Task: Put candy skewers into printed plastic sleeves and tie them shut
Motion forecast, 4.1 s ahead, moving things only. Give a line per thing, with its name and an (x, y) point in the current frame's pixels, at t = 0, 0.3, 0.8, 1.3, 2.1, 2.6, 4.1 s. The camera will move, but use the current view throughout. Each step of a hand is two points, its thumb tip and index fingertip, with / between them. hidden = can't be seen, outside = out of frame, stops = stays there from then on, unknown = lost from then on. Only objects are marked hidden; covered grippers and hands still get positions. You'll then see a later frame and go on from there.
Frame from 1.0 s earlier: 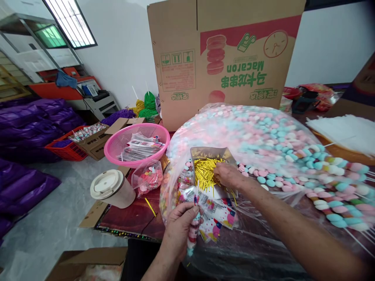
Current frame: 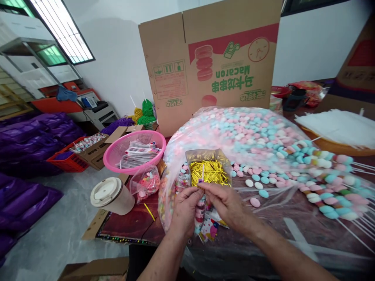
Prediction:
candy skewer in printed sleeve: (200, 211) (204, 222) (206, 248) (215, 208) hidden hidden hidden
gold twist tie: (201, 187) (206, 198) (213, 228) hidden hidden hidden hidden
printed plastic sleeve: hidden hidden hidden hidden hidden (217, 200) (234, 190)
left hand: (204, 190)/(203, 190) (208, 199)/(210, 201) (216, 224)/(213, 223) (191, 189)/(204, 190) (243, 227)/(238, 218) (215, 194)/(214, 196) (227, 189)/(229, 187)
right hand: (210, 192)/(197, 188) (207, 199)/(200, 179) (214, 227)/(218, 237) (224, 224)/(218, 230) (279, 226)/(272, 219) unknown

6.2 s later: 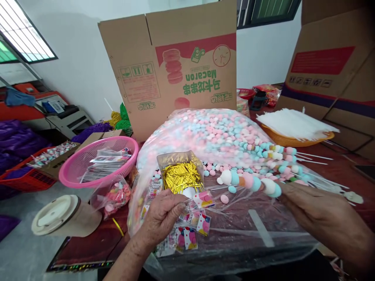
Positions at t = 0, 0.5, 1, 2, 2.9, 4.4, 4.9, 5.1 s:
printed plastic sleeve: (192, 203) (198, 212) (201, 214) (199, 209) (168, 195) (166, 267) (174, 248) (177, 242)
pastel candy skewer: (249, 183) (233, 206) (230, 215) (207, 208) (167, 194) (166, 267) (158, 255) (155, 251)
left hand: (184, 206)/(191, 204) (199, 211)/(199, 210) (199, 211)/(197, 209) (215, 221)/(206, 186) (180, 191)/(186, 209) (191, 243)/(185, 260) (177, 256)/(181, 249) (170, 246)/(174, 247)
right hand: (280, 196)/(261, 186) (268, 216)/(245, 208) (261, 221)/(249, 224) (222, 222)/(227, 234) (189, 224)/(188, 238) (188, 242)/(176, 232) (184, 251)/(189, 264) (179, 222)/(184, 236)

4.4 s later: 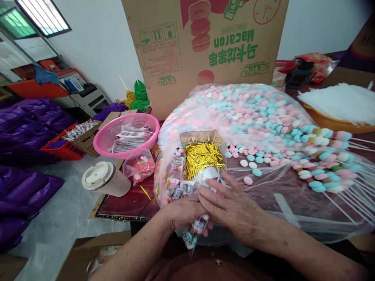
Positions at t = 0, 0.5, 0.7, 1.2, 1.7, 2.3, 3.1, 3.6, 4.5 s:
printed plastic sleeve: (197, 227) (202, 214) (204, 210) (176, 206) (190, 202) (199, 214) (203, 218) (205, 227) (205, 182)
pastel candy skewer: (197, 227) (187, 217) (184, 213) (176, 206) (190, 202) (199, 214) (203, 218) (205, 227) (205, 184)
gold twist tie: hidden hidden hidden hidden (206, 176) (213, 187) (211, 197) (213, 197) (204, 203)
left hand: (219, 211)/(214, 224) (203, 221)/(206, 216) (198, 212)/(200, 213) (183, 185)/(185, 188) (196, 184)/(197, 184) (207, 191)/(208, 193) (211, 196)/(212, 204) (213, 198)/(206, 190) (207, 204)/(206, 183)
right hand: (217, 210)/(205, 201) (210, 218)/(215, 228) (205, 193)/(211, 205) (206, 156)/(207, 161) (208, 161)/(209, 167) (227, 195)/(217, 194) (212, 197)/(210, 199) (213, 203)/(217, 213) (204, 206)/(209, 223)

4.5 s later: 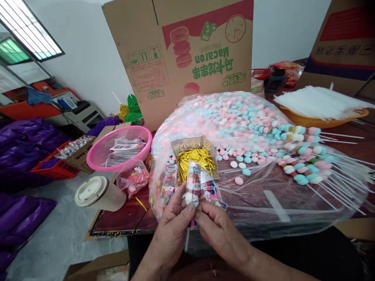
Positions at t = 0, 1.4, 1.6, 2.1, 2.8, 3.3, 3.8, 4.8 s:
printed plastic sleeve: hidden (204, 192) (206, 189) (206, 188) (208, 181) (205, 184) (221, 193) (217, 194)
pastel candy skewer: hidden hidden hidden hidden (295, 128) (244, 178) (233, 192) (222, 194)
left hand: (195, 206)/(195, 186) (208, 185)/(204, 187) (207, 189)/(205, 194) (213, 196)/(213, 201) (200, 189)/(207, 186) (197, 188)/(203, 187) (220, 206)/(214, 185) (221, 198)/(215, 189)
right hand: (192, 208)/(199, 225) (283, 195)/(278, 188) (219, 187)/(217, 185) (221, 191)/(224, 199) (325, 129)/(329, 139) (288, 184)/(271, 180) (278, 194)/(260, 191) (263, 202)/(257, 209)

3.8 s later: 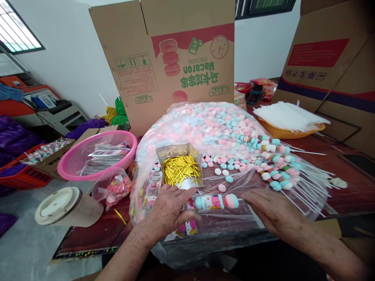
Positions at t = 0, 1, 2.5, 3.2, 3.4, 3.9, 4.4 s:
printed plastic sleeve: (202, 203) (200, 204) (181, 239) (187, 222) (182, 243) (150, 233) (150, 229)
pastel candy skewer: (214, 202) (204, 204) (178, 247) (164, 240) (160, 238) (150, 233) (150, 229)
left hand: (201, 218)/(197, 194) (203, 208)/(198, 199) (197, 230)/(197, 234) (181, 244)/(183, 242) (172, 237)/(179, 235) (158, 207)/(160, 214) (154, 205)/(156, 211)
right hand: (254, 203)/(239, 200) (241, 212)/(236, 219) (194, 218)/(196, 229) (188, 240)/(190, 250) (180, 224)/(186, 241) (181, 172)/(183, 176) (181, 173)/(182, 178)

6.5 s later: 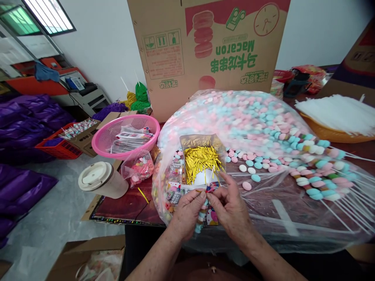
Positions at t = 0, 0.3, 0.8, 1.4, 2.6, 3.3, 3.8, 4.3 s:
printed plastic sleeve: (202, 215) (206, 215) (205, 234) (205, 218) (205, 189) (184, 178) hidden hidden
pastel candy skewer: (202, 215) (206, 215) (205, 234) (205, 218) (205, 191) (184, 178) hidden hidden
gold twist tie: (206, 195) (211, 195) (214, 213) (211, 198) (205, 201) hidden hidden hidden
printed plastic sleeve: hidden hidden hidden hidden (223, 193) (223, 193) (213, 192) (212, 194)
left hand: (206, 193)/(210, 200) (212, 196)/(217, 196) (215, 212)/(219, 208) (212, 196)/(210, 199) (198, 188)/(202, 192) (195, 189)/(198, 197) (210, 197)/(206, 184) (206, 206)/(199, 197)
right hand: (210, 195)/(213, 176) (213, 199)/(209, 195) (215, 214)/(214, 227) (215, 202)/(211, 206) (211, 203)/(213, 219) (204, 200)/(205, 228) unknown

